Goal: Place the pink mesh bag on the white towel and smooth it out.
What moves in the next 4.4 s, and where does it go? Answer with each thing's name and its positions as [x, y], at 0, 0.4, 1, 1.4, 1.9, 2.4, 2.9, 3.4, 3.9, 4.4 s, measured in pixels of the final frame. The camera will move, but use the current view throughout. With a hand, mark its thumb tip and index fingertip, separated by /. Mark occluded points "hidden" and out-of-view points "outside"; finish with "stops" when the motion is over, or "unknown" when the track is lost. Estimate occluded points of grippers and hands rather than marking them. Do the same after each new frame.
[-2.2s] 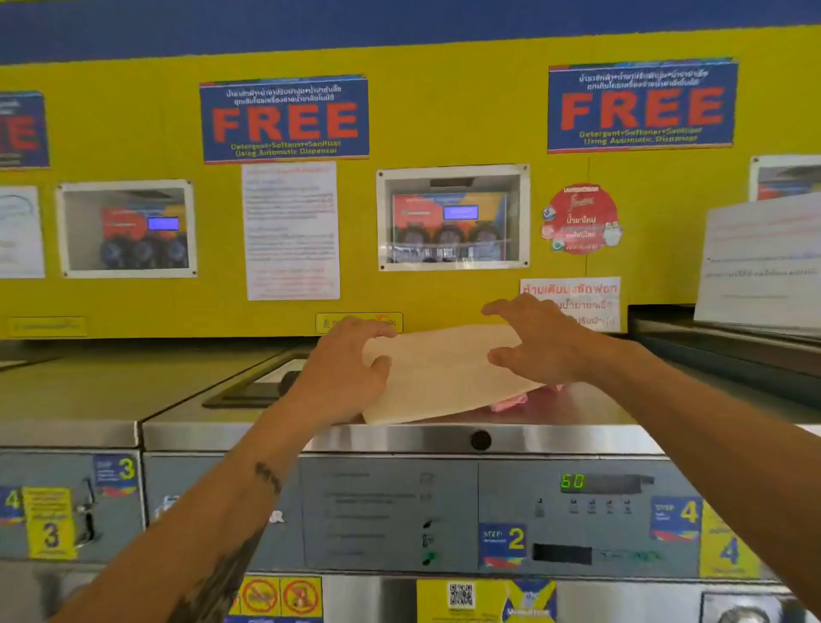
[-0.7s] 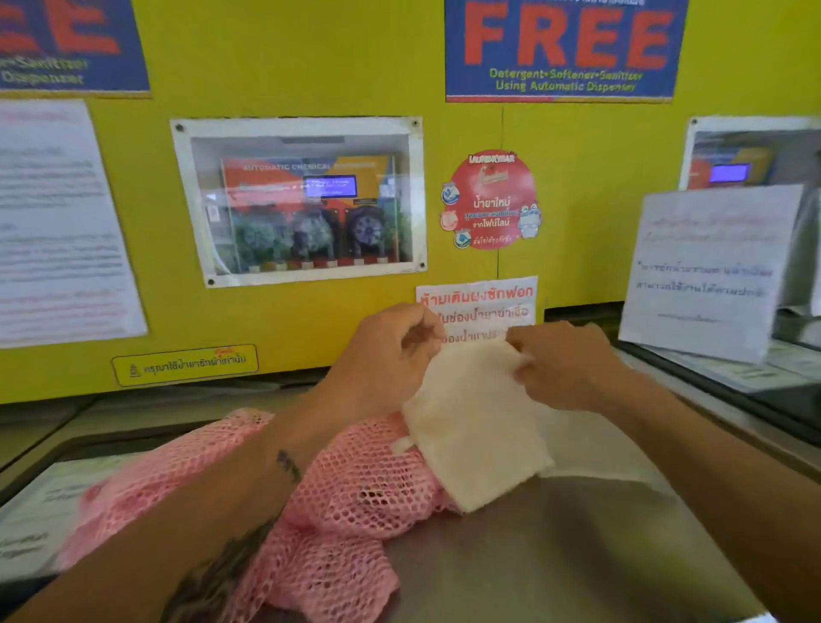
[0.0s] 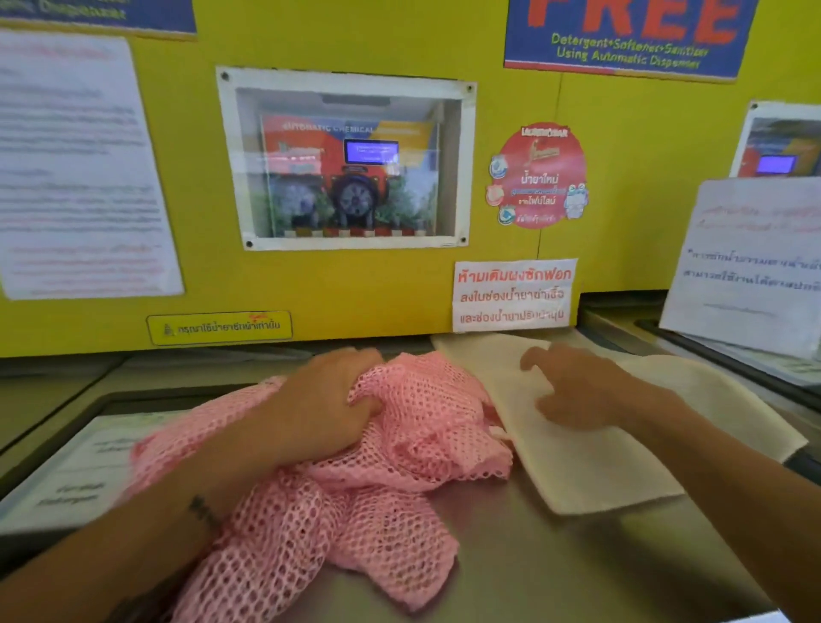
pink coarse-mesh laundry bag: [295, 507] [277, 506] [311, 484] [305, 449] [288, 421] [254, 442] [175, 411] [186, 417] [235, 509] [267, 493]
pink fine-mesh laundry bag: [423, 424] [389, 417] [554, 356] [474, 363] stops
left hand: [387, 401]/[395, 368] [368, 367]/[356, 335] [371, 446]/[381, 392] [340, 337]/[330, 316] [144, 341]/[187, 326] [236, 451]/[251, 395] [191, 352]/[172, 397] [190, 384]/[189, 407] [197, 389]/[227, 402] [182, 423]/[174, 394]
right hand: [529, 401]/[516, 365] [393, 404]/[379, 382] [565, 398]/[543, 369] [404, 370]/[405, 291] [401, 323]/[379, 314] [332, 477]/[316, 373] [288, 444]/[283, 369] [351, 382]/[343, 370] [344, 387]/[333, 378] [394, 401]/[393, 368]

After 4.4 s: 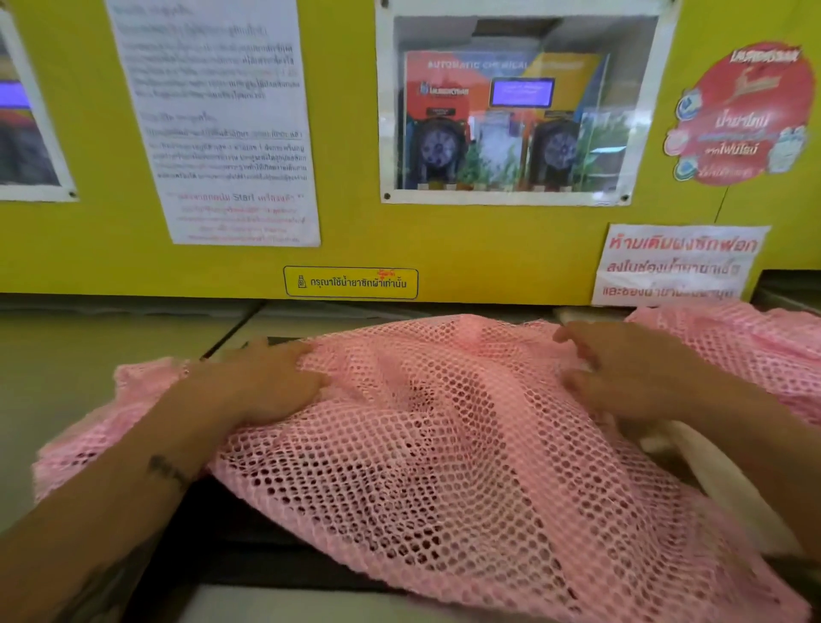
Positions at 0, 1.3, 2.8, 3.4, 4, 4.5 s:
pink coarse-mesh laundry bag: [436, 456] [412, 460] [368, 456] [405, 464] [397, 461] [385, 459]
left hand: [337, 373]/[317, 343] [365, 390]/[346, 367] [336, 383]/[310, 341] [339, 394]/[308, 349] [227, 325]/[232, 297] [250, 323]/[249, 333]
right hand: [552, 375]/[544, 338] [543, 363]/[542, 362] [495, 355]/[494, 323] [477, 403]/[472, 340] [331, 405]/[326, 332] [296, 419]/[296, 369]

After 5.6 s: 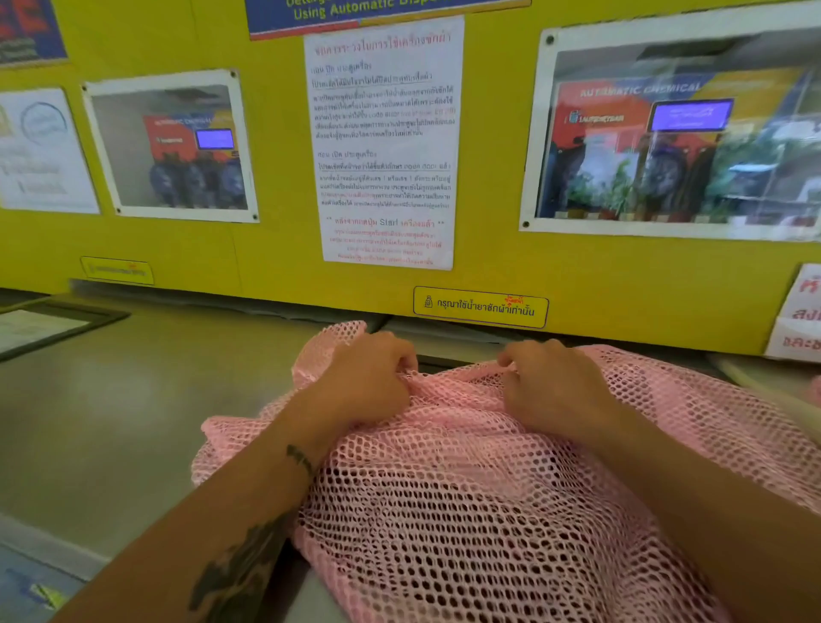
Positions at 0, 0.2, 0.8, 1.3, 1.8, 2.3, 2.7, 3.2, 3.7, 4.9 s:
pink coarse-mesh laundry bag: [488, 488] [490, 489] [509, 481] [515, 474] [527, 488] [518, 531] [547, 548] [566, 582] [522, 562] [500, 474]
left hand: [403, 386]/[412, 384] [401, 379]/[408, 373] [406, 366]/[421, 335] [437, 386]/[403, 352] [387, 382]/[378, 364] [303, 499]/[249, 429] [375, 524]/[293, 458] [374, 579]/[264, 468] [478, 443]/[437, 414] [623, 427]/[578, 382]
right hand: [510, 373]/[500, 360] [495, 394]/[477, 377] [555, 362]/[554, 323] [480, 397]/[482, 361] [452, 465]/[443, 393] outside/[386, 466] [601, 615]/[515, 484] outside/[582, 477] [659, 493]/[619, 416] [674, 401]/[652, 383]

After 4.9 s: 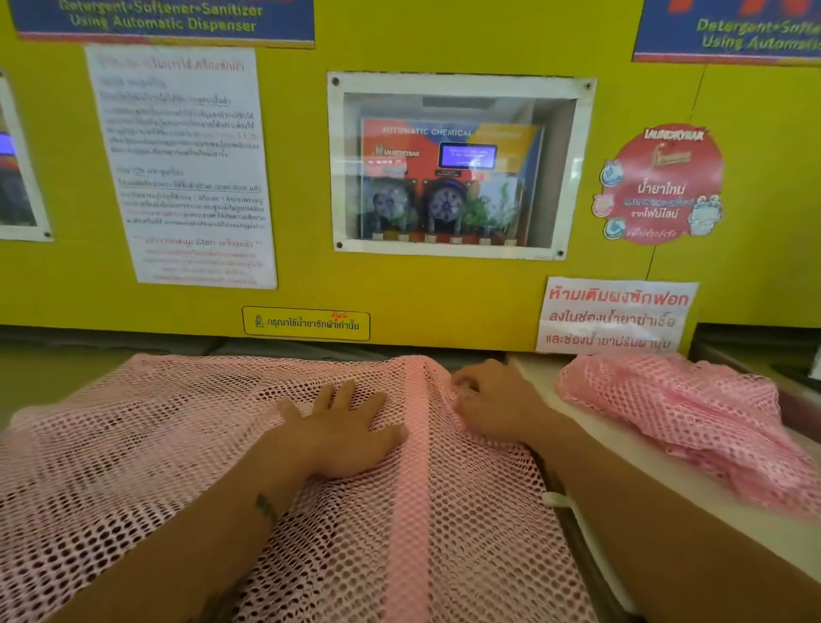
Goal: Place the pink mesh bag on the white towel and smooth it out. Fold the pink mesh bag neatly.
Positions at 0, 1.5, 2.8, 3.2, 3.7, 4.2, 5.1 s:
pink coarse-mesh laundry bag: [269, 488] outside stops
pink fine-mesh laundry bag: [693, 414] [544, 358] [422, 468] [339, 501] [347, 463] [258, 614] [310, 514]
left hand: [405, 426]/[385, 389] [510, 342]/[510, 311] [236, 420]/[246, 419] [182, 402]/[194, 380] [173, 353]/[176, 371] [248, 473]/[303, 437] [151, 362]/[177, 339]
right hand: [457, 397]/[447, 383] [521, 293]/[512, 285] [433, 372]/[415, 367] [467, 307]/[440, 305] [426, 344]/[414, 353] [396, 290]/[395, 303] [523, 356]/[495, 351]

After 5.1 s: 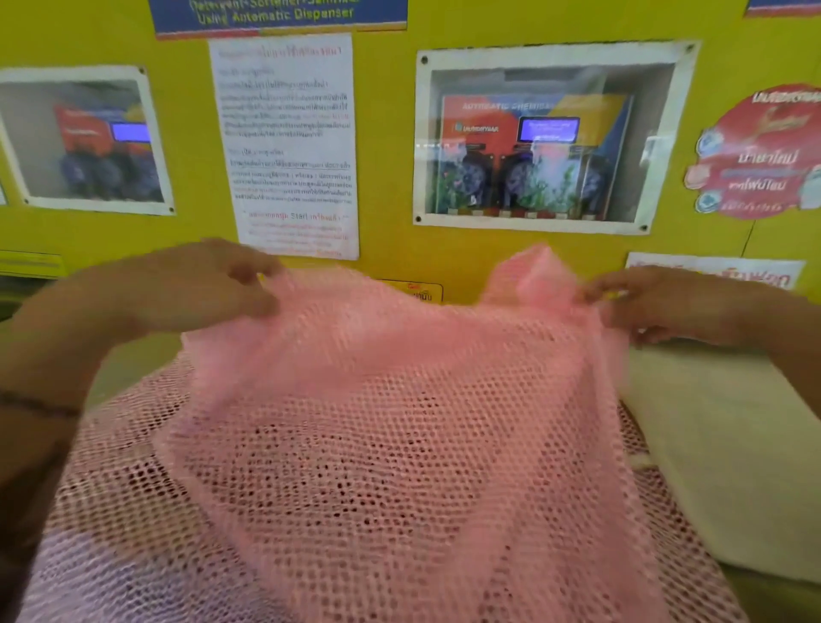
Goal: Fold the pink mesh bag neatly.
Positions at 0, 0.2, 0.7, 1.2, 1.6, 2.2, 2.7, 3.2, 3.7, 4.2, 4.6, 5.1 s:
pink fine-mesh laundry bag: [410, 443] [418, 472] [437, 447] [411, 463] [409, 470] [356, 433] [330, 444] [294, 446] [300, 446] [306, 461] [297, 469] [311, 489]
left hand: [287, 305]/[299, 290] [317, 296]/[326, 300] [305, 324]/[320, 321] [266, 289]/[260, 268] [159, 353]/[185, 344] [68, 390]/[119, 346] [95, 330]/[114, 315] [169, 360]/[190, 341] [156, 328]/[176, 337] [28, 366]/[57, 338] outside/[19, 431] outside
right hand: [604, 325]/[574, 319] [595, 322]/[577, 317] [548, 384]/[531, 331] [556, 338]/[549, 306] [384, 375]/[370, 361] [274, 386]/[296, 386] [279, 342]/[273, 329] [238, 344]/[230, 328] [224, 351]/[245, 341] [199, 379]/[193, 360] [145, 502]/[143, 485] [224, 521]/[200, 442]

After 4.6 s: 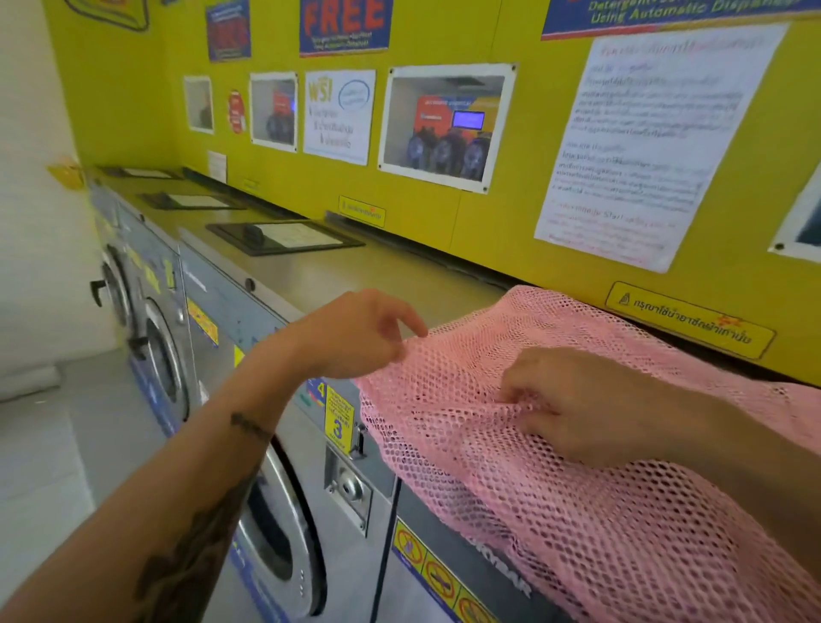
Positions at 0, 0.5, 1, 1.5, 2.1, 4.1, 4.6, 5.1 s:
pink coarse-mesh laundry bag: [449, 488] [449, 488] [449, 488] [449, 488] [449, 488] [666, 489] [614, 478] [542, 437]
pink fine-mesh laundry bag: [590, 456] [602, 482] [657, 522] [640, 515] [660, 486] [646, 473] [654, 472] [579, 429]
left hand: [407, 350]/[433, 334] [401, 352]/[414, 317] [676, 404]/[662, 389] outside outside outside outside [559, 366]/[618, 360]
right hand: [505, 424]/[498, 409] [586, 474]/[550, 396] outside/[789, 449] outside outside outside outside [707, 298]/[678, 284]

